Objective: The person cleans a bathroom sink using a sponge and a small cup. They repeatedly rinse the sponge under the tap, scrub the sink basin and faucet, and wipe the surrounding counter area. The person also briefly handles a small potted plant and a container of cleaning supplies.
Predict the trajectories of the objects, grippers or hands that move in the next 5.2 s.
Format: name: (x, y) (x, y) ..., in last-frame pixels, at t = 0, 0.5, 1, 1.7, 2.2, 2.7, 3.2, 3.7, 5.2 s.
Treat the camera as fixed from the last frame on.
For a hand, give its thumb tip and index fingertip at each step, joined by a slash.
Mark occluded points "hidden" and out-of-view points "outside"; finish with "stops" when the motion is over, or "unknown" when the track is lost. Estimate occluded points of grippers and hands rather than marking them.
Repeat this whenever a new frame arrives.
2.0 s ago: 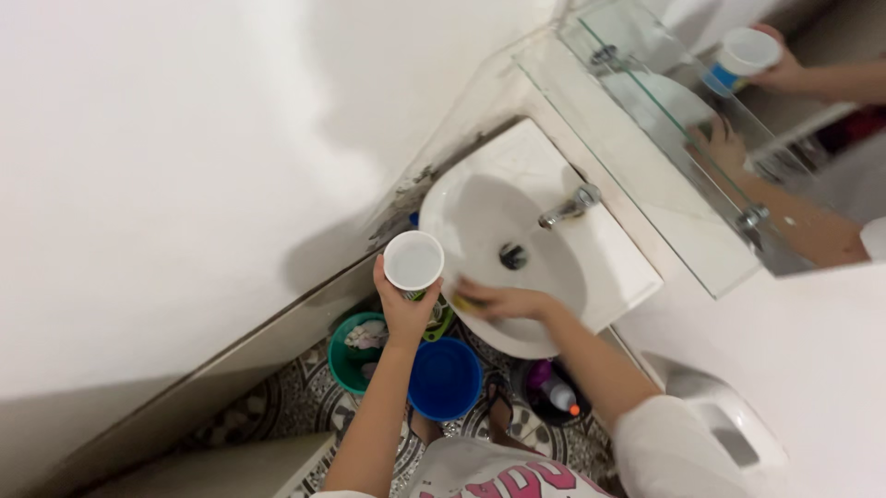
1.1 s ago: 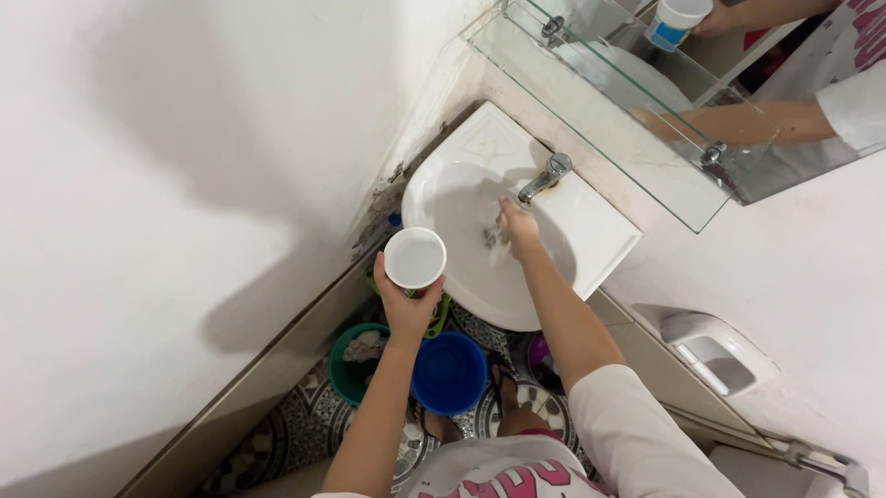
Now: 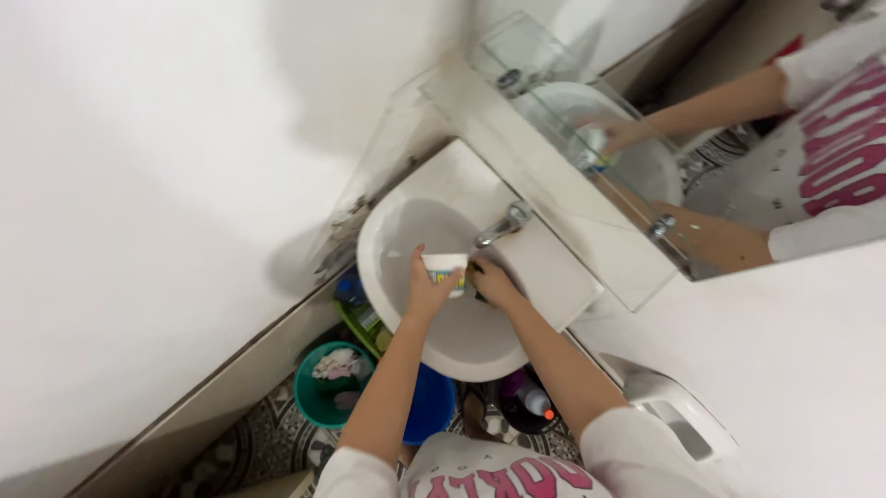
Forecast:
white plastic cup with blue and yellow label: (446, 273) (467, 263) (417, 264) (403, 285) (423, 281) (379, 291) (371, 299) (366, 308) (385, 297)
yellow and green sponge: (479, 281) (488, 302) (465, 249) (459, 251) (463, 246) (455, 256) (410, 269) (398, 279) (476, 200)
left hand: (457, 270)/(421, 245) (483, 262)/(446, 232) (434, 283)/(391, 247) (403, 280)/(365, 264) (388, 269)/(431, 271) (354, 283)/(372, 278) (347, 294)/(360, 286) (348, 302)/(339, 288) (379, 297)/(353, 281)
right hand: (472, 272)/(467, 267) (480, 287)/(486, 275) (478, 239)/(460, 237) (448, 247)/(451, 239) (459, 247)/(462, 239) (452, 238)/(454, 240) (407, 284)/(413, 254) (409, 307)/(390, 286) (476, 212)/(479, 193)

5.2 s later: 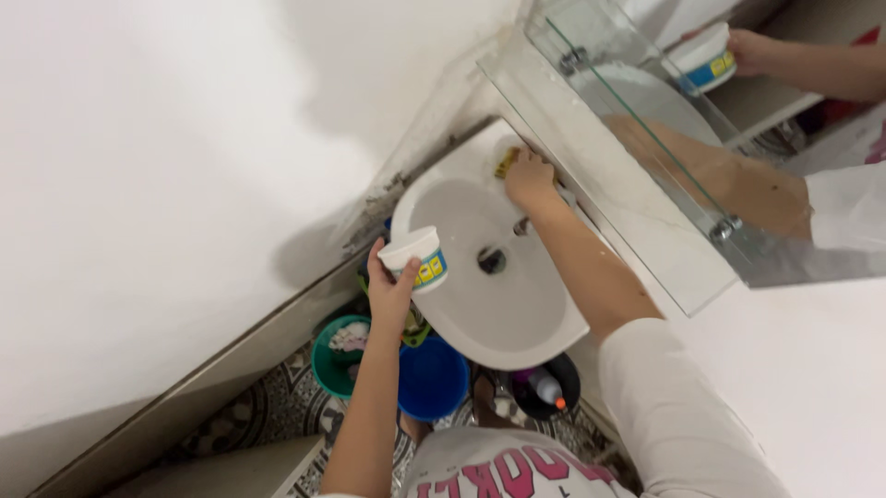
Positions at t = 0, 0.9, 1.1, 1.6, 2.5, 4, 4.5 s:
white plastic cup with blue and yellow label: (417, 260) (440, 252) (425, 252) (397, 260) (382, 274) stops
yellow and green sponge: (512, 165) (551, 229) (483, 263) (456, 227) (436, 265) (493, 233) (426, 165)
left hand: (413, 260)/(383, 240) (440, 255)/(410, 229) (426, 258)/(393, 233) (397, 264)/(360, 242) (381, 280)/(345, 256) stops
right hand: (510, 177)/(516, 158) (541, 249)/(550, 231) (493, 286)/(486, 265) (453, 248)/(455, 225) (423, 256)/(419, 260) (480, 238)/(485, 226) (415, 192)/(416, 165)

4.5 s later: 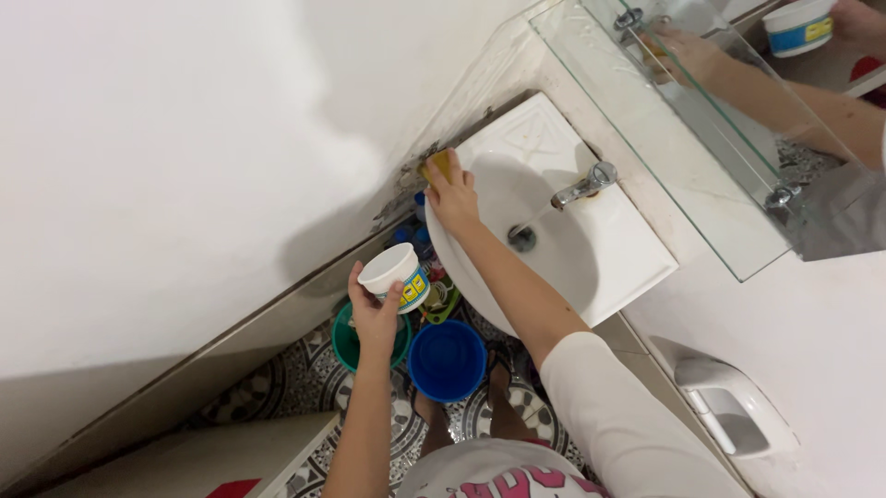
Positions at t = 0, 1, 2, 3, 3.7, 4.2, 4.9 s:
white plastic cup with blue and yellow label: (396, 278) (471, 255) (472, 258) (472, 255) (480, 246) (503, 236) (459, 230)
yellow and green sponge: (438, 169) (628, 268) hidden (564, 259) (534, 239) (572, 267) (565, 280)
left hand: (398, 284)/(360, 263) (490, 277)/(441, 244) (493, 278)/(441, 246) (492, 274)/(440, 245) (498, 261)/(461, 237) (511, 224)/(478, 215) (459, 250)/(440, 234)
right hand: (428, 196)/(428, 169) (580, 284)/(593, 258) (560, 161)/(563, 165) (524, 244)/(527, 238) (510, 209)/(506, 214) (531, 251)/(533, 240) (462, 248)/(470, 212)

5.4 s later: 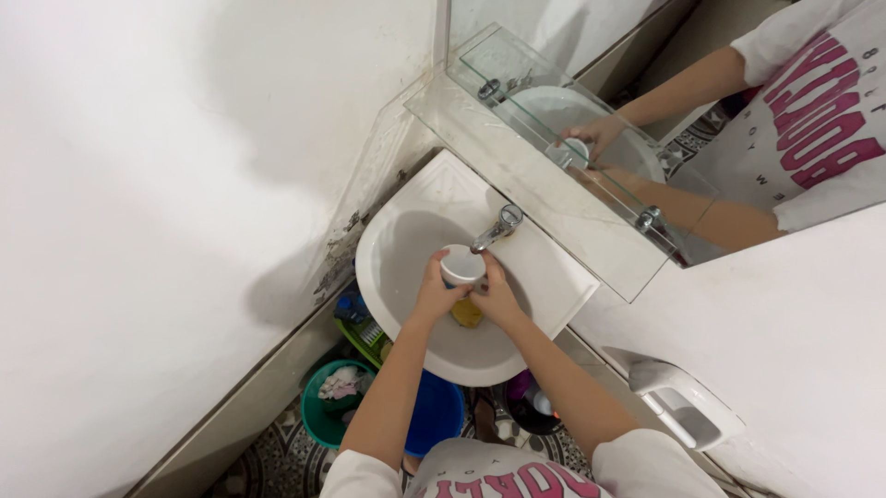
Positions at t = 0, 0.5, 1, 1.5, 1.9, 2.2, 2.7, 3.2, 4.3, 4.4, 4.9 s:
white plastic cup with blue and yellow label: (462, 270) (460, 266) (459, 267) (446, 276) (466, 239) (416, 259) (413, 272) stops
yellow and green sponge: (467, 313) (467, 313) (467, 313) (467, 313) (467, 313) (453, 289) (453, 267) (456, 258) stops
left hand: (469, 288)/(444, 252) (436, 251)/(448, 246) (425, 240)/(430, 258) (436, 261)/(438, 241) (457, 245)/(445, 224) (426, 281)/(393, 248) (429, 291)/(386, 264) stops
right hand: (472, 293)/(485, 254) (472, 256)/(473, 259) (465, 280)/(477, 273) (458, 272)/(465, 274) (485, 233)/(484, 241) (454, 290)/(462, 262) (453, 257)/(446, 254) (452, 256)/(459, 248) (447, 239)/(457, 256) (450, 243)/(456, 252) (449, 257)/(455, 248)

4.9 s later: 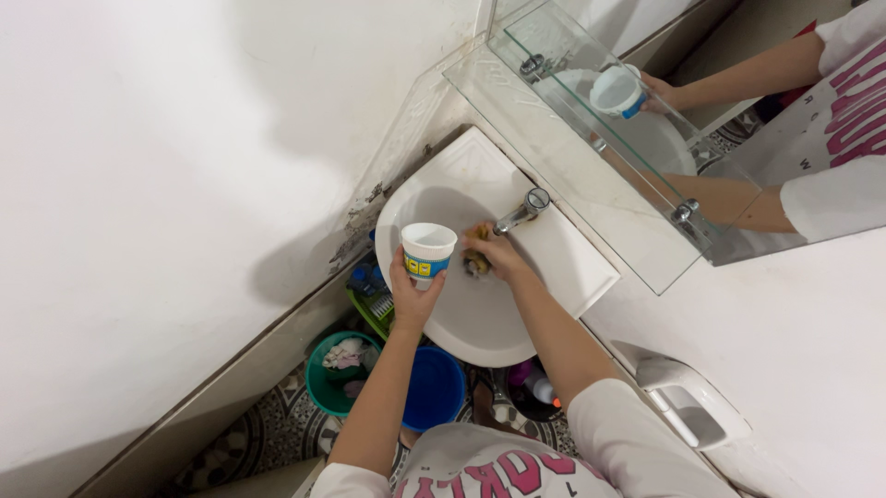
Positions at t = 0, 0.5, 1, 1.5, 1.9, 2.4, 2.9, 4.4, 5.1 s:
white plastic cup with blue and yellow label: (426, 252) (428, 253) (427, 252) (428, 250) (441, 250) (471, 264) (416, 283) (468, 257) (451, 255)
yellow and green sponge: (478, 246) (477, 248) (479, 244) (565, 227) (545, 238) (531, 308) (469, 252) (478, 320) (478, 320)
left hand: (444, 275)/(401, 246) (445, 275)/(403, 247) (444, 273)/(402, 245) (444, 272)/(404, 242) (455, 270)/(413, 230) (482, 287)/(448, 247) (436, 307)/(387, 273) (480, 281)/(450, 242) (463, 279)/(426, 242)
right hand: (466, 243)/(473, 234) (473, 239)/(477, 232) (474, 234)/(477, 240) (545, 237)/(558, 211) (535, 256)/(531, 230) (532, 290)/(521, 276) (464, 234)/(461, 226) (515, 216)/(541, 197) (502, 233)/(502, 199)

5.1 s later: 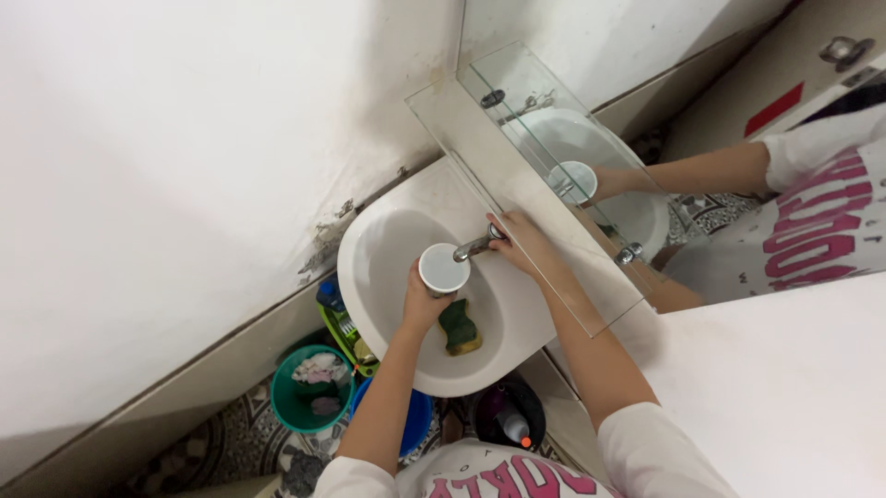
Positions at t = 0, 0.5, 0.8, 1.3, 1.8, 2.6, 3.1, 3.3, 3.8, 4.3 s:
white plastic cup with blue and yellow label: (443, 271) (446, 273) (441, 288) (494, 335) (632, 363) (602, 477) (601, 309) (563, 370) (479, 406) (418, 312)
yellow and green sponge: (460, 328) (460, 328) (460, 328) (460, 328) (460, 328) (460, 328) (460, 328) (460, 328) (460, 328) (462, 309)
left hand: (455, 294)/(419, 259) (456, 296)/(424, 261) (454, 313)/(415, 276) (516, 371)/(480, 309) (547, 393)/(526, 331) (535, 379)/(511, 333) (506, 382)/(481, 345) (498, 388)/(474, 352) (498, 431)/(452, 363) (385, 305)/(426, 302)
right hand: (491, 248)/(490, 216) (484, 229)/(503, 225) (482, 235)/(502, 221) (511, 373)/(509, 354) (626, 346)/(625, 334) (614, 470)/(608, 460) (608, 284)/(598, 272) (569, 347)/(565, 340) (492, 409)/(489, 403) (457, 312)/(457, 292)

